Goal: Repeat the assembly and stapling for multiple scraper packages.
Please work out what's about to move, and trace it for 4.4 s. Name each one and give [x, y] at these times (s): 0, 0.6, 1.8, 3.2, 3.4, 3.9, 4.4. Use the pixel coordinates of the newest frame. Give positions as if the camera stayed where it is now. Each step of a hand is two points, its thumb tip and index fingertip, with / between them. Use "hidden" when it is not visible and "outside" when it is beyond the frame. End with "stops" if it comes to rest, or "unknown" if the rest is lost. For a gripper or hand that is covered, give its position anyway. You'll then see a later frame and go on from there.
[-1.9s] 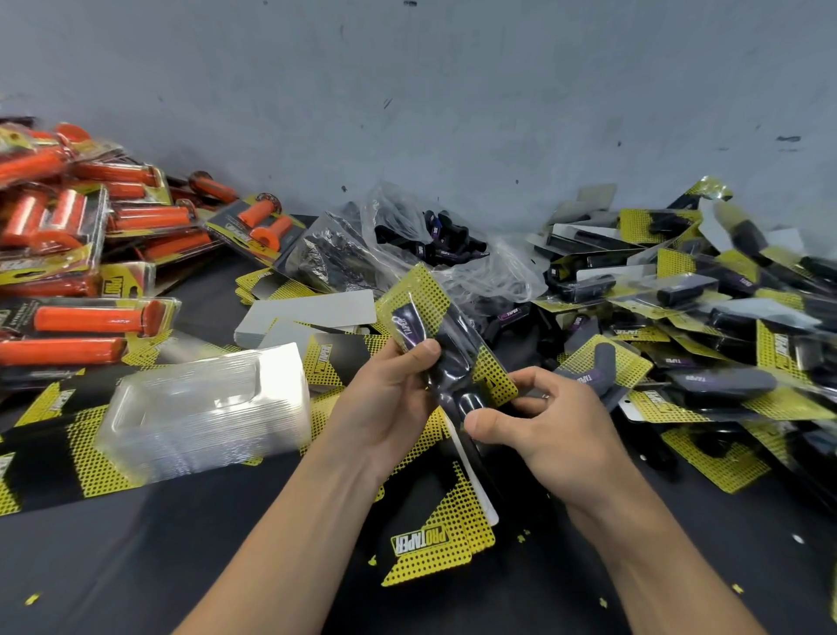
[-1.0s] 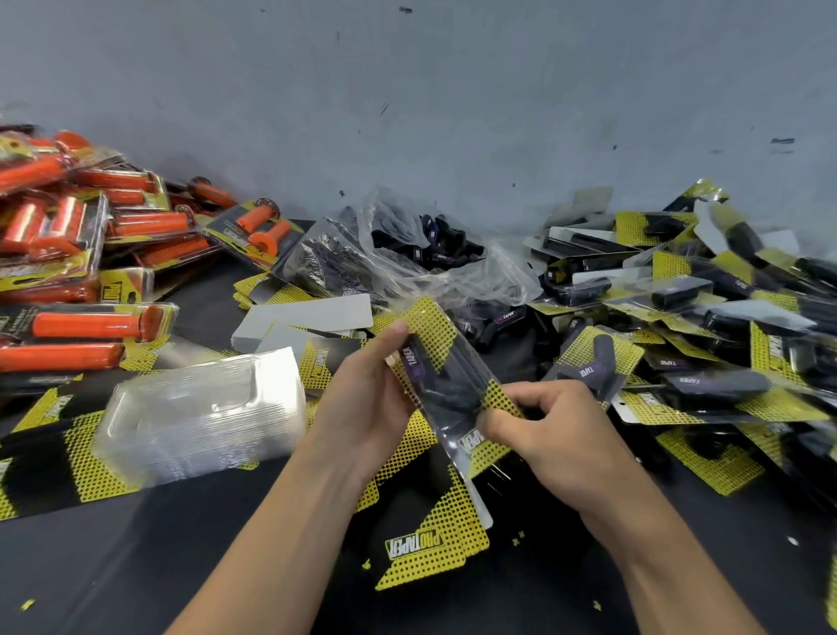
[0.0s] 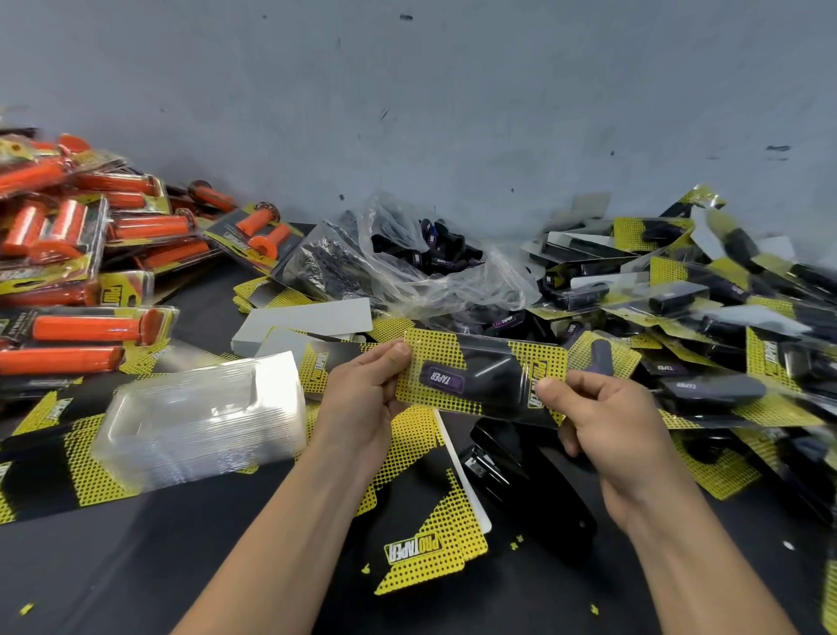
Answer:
yellow-black blister package with black part: [481, 376] [479, 379] [578, 307] [704, 354] stops
stack of clear plastic blisters: [201, 422] [201, 422] [201, 422] [223, 408] [218, 410] [204, 417] [204, 417]
single clear plastic blister: hidden hidden hidden hidden hidden [349, 338] [442, 443]
stack of yellow-black backing cards: [416, 504] [416, 504] [416, 504] [398, 480] [398, 479] [398, 487] [411, 502]
left hand: [409, 350]/[416, 347] [407, 352]/[415, 354] [444, 356]/[451, 350] [243, 355]/[242, 336] [238, 350]/[239, 340] [334, 324]/[333, 317] [440, 378]/[505, 425]
right hand: [534, 380]/[536, 400] [528, 384]/[523, 394] [587, 350]/[567, 362] [364, 495]/[375, 430] [362, 497]/[376, 434] [396, 463]/[423, 402] [500, 406]/[487, 411]

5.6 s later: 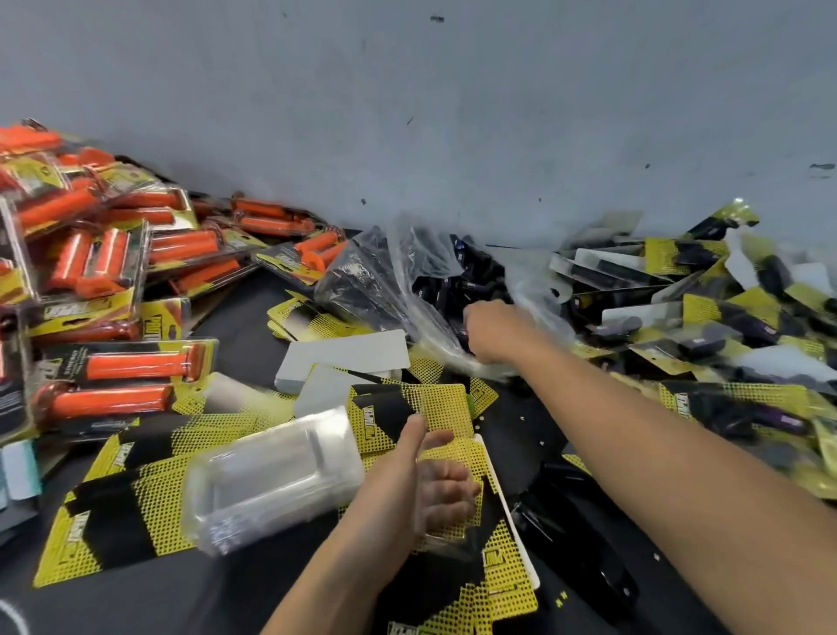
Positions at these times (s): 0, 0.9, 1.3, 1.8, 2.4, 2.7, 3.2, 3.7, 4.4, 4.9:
single clear plastic blister: [445, 504] [436, 467] [404, 462] [422, 474] [464, 464] [485, 451] [482, 450] [477, 449] [488, 495] [496, 520]
black angled part with purple label: hidden hidden hidden hidden hidden hidden hidden [625, 381] [539, 488] [536, 497]
small bunch of yellow-black backing cards: [412, 414] [391, 371] [494, 338] [471, 533] [491, 587] stops
left hand: [420, 414]/[455, 438] [396, 415]/[438, 417] [377, 403]/[421, 397] [398, 403]/[444, 405] [454, 422]/[467, 418] [456, 400]/[488, 412] [454, 401]/[493, 420] [446, 400]/[483, 415] [468, 451]/[469, 420] [493, 499]/[527, 492]
right hand: [491, 334]/[479, 334] [419, 371]/[418, 359] [516, 348]/[522, 335] [490, 521]/[513, 524] [529, 307]/[497, 304] [503, 345]/[499, 337] [506, 370]/[490, 363] [595, 396]/[603, 381] [548, 486]/[544, 481] [544, 489]/[545, 454]

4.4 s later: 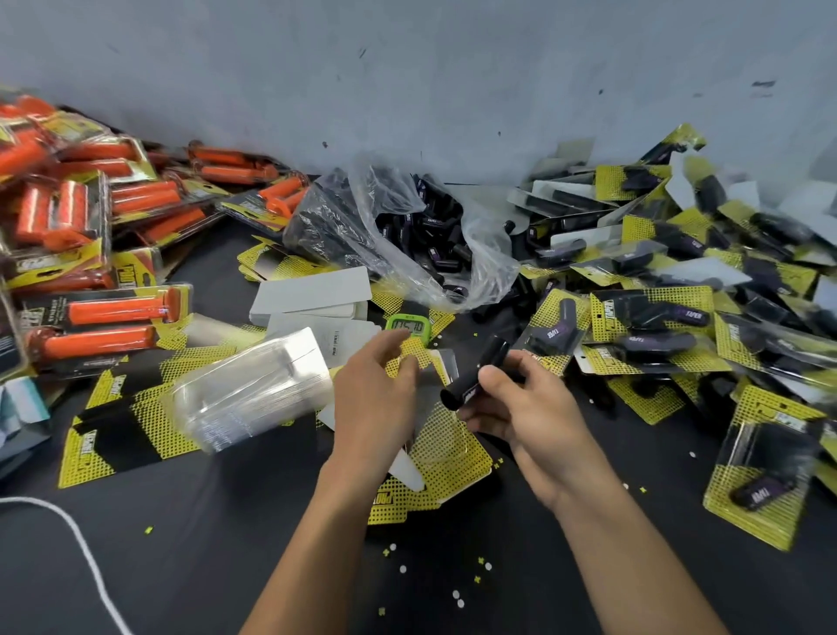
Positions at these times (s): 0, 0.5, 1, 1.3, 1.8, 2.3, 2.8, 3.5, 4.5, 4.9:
single clear plastic blister: [434, 386] [435, 397] [430, 405] [416, 409] [396, 416] [451, 376] [461, 361] [436, 391] [402, 390] [416, 393]
black angled part with purple label: [473, 374] [468, 379] [468, 384] [462, 389] [424, 403] [435, 386] [444, 354] [419, 378] [427, 359] [439, 359]
left hand: [416, 353]/[417, 328] [433, 384]/[457, 372] [421, 411]/[416, 403] [391, 387]/[408, 369] [403, 405]/[421, 376] [401, 400]/[414, 359] [432, 417]/[422, 322] [394, 370]/[396, 340] [405, 419]/[400, 352] [421, 410]/[417, 354]
right hand: [480, 372]/[477, 369] [476, 374]/[477, 347] [478, 408]/[466, 382] [467, 399]/[441, 373] [420, 412]/[408, 392] [455, 394]/[455, 354] [464, 383]/[463, 376] [450, 427]/[469, 363] [432, 379]/[430, 348] [443, 370]/[432, 342]

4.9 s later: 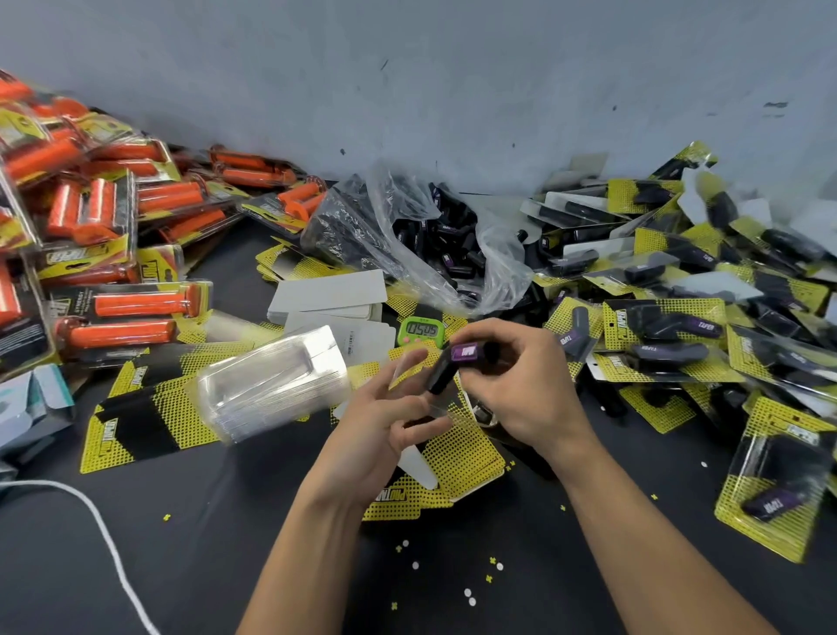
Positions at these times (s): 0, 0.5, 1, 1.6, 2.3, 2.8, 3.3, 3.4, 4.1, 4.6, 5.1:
single clear plastic blister: [432, 393] [438, 386] [451, 375] [418, 372] [397, 369] [398, 367] [404, 334] [405, 327] [407, 330] [434, 341] [441, 336]
black angled part with purple label: [458, 359] [463, 361] [434, 383] [413, 369] [386, 368] [389, 363] [403, 340] [401, 332] [401, 331] [430, 334] [438, 338]
yellow-black backing card with grey back: hidden hidden hidden hidden [463, 432] [507, 399] [474, 402] [462, 410] [439, 458] [458, 446] [469, 449]
left hand: [437, 409]/[433, 355] [429, 381]/[422, 358] [416, 390]/[411, 354] [396, 362]/[419, 350] [359, 355]/[395, 343] [362, 349]/[401, 337] [373, 330]/[416, 329] [377, 323]/[412, 323] [376, 315]/[416, 320] [413, 329]/[439, 337] [409, 348]/[413, 330]
right hand: [460, 369]/[451, 342] [465, 372]/[449, 350] [489, 371]/[476, 334] [447, 381]/[448, 370] [508, 508]/[474, 474] [536, 373]/[530, 347] [485, 381]/[478, 331] [476, 383]/[494, 351] [431, 399]/[439, 391] [463, 384]/[464, 405] [477, 380]/[489, 419]

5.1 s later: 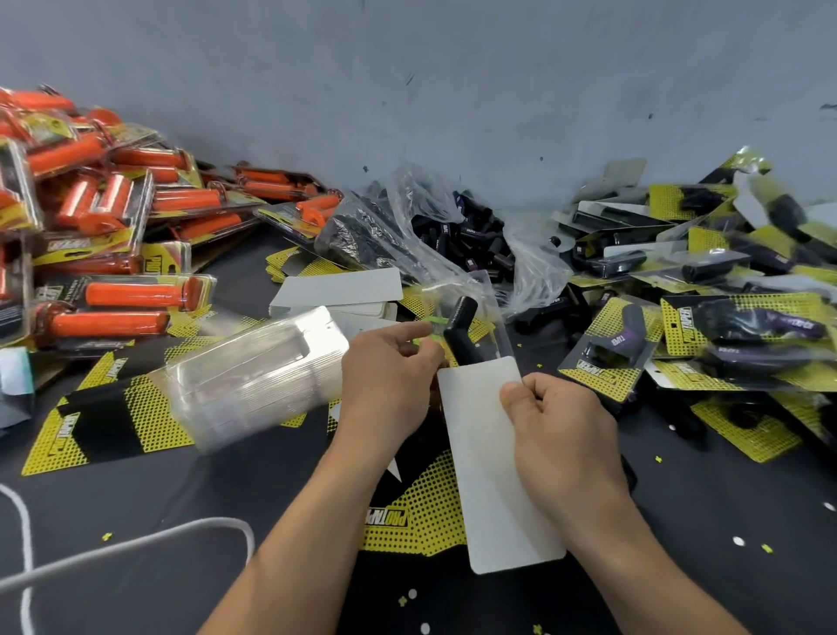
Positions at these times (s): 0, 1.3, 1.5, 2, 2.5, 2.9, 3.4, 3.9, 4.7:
black stapler: [616, 462] [616, 462] [616, 462] [616, 462] [616, 462] [616, 462] [616, 462] [616, 462] [537, 430]
single clear plastic blister: [464, 327] [498, 318] [468, 307] [442, 297] [441, 289] [442, 308] [444, 331] [446, 354] [426, 324]
black angled part with purple label: [460, 330] [497, 321] [474, 307] [450, 296] hidden hidden hidden [454, 343] [422, 319]
yellow-black backing card with grey back: [500, 465] [497, 441] [469, 409] [464, 395] [462, 383] [472, 367] [467, 345] [449, 364] [427, 327]
left hand: [426, 340]/[431, 320] [481, 382]/[472, 310] [444, 333]/[435, 337] [418, 320]/[423, 328] [399, 333]/[422, 352] [447, 322]/[437, 347] [414, 308]/[426, 325] [447, 356]/[426, 335] [432, 357]/[430, 320]
right hand: [510, 375]/[526, 426] [506, 361]/[515, 419] [466, 403]/[465, 399] [472, 403]/[465, 408] [479, 386]/[475, 435] [483, 366]/[472, 413] [477, 393]/[485, 432] [443, 446]/[458, 429] [483, 441]/[524, 434]

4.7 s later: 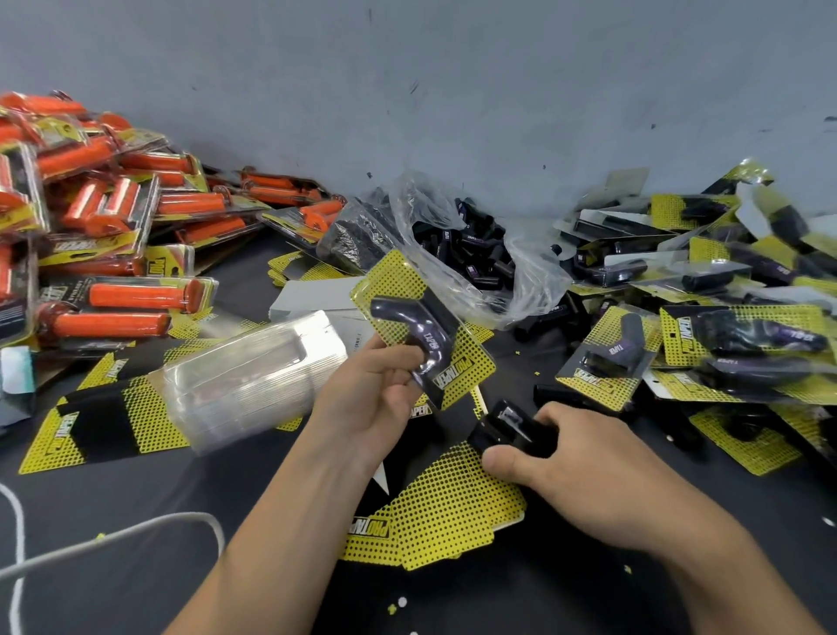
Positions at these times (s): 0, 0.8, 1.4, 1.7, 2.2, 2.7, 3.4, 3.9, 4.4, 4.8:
black stapler: [530, 439] [511, 412] [514, 404] [515, 406] [562, 455] stops
stack of clear plastic blisters: [254, 381] [254, 381] [254, 381] [254, 381] [254, 381] [254, 381] [254, 381] [254, 381] [254, 381] [211, 384]
single clear plastic blister: [422, 330] [445, 323] [448, 323] [456, 328] [448, 339] [476, 346] [504, 350] [506, 351] [671, 315] [671, 315]
black angled part with purple label: [418, 325] [439, 323] [441, 323] [451, 325] [440, 325] [470, 335] [495, 341] [494, 340] [678, 298] [678, 298]
yellow-black backing card with grey back: [424, 333] [448, 326] [451, 326] [458, 331] [449, 343] [478, 349] [504, 353] [506, 353] [671, 317] [671, 317]
left hand: [428, 363]/[427, 326] [444, 361]/[451, 317] [451, 362]/[457, 315] [460, 370]/[462, 324] [439, 361]/[445, 325] [472, 378]/[481, 335] [422, 329]/[437, 333] [425, 338]/[432, 336] [427, 340]/[444, 329] [292, 339]/[295, 298]
right hand: [476, 449]/[519, 443] [473, 438]/[483, 392] [472, 408]/[485, 404] [478, 400]/[496, 410] [528, 380]/[520, 384] [503, 399]/[491, 401] [571, 359]/[565, 354] [555, 383]/[554, 379] [591, 374]/[582, 365] [547, 371]/[534, 351]

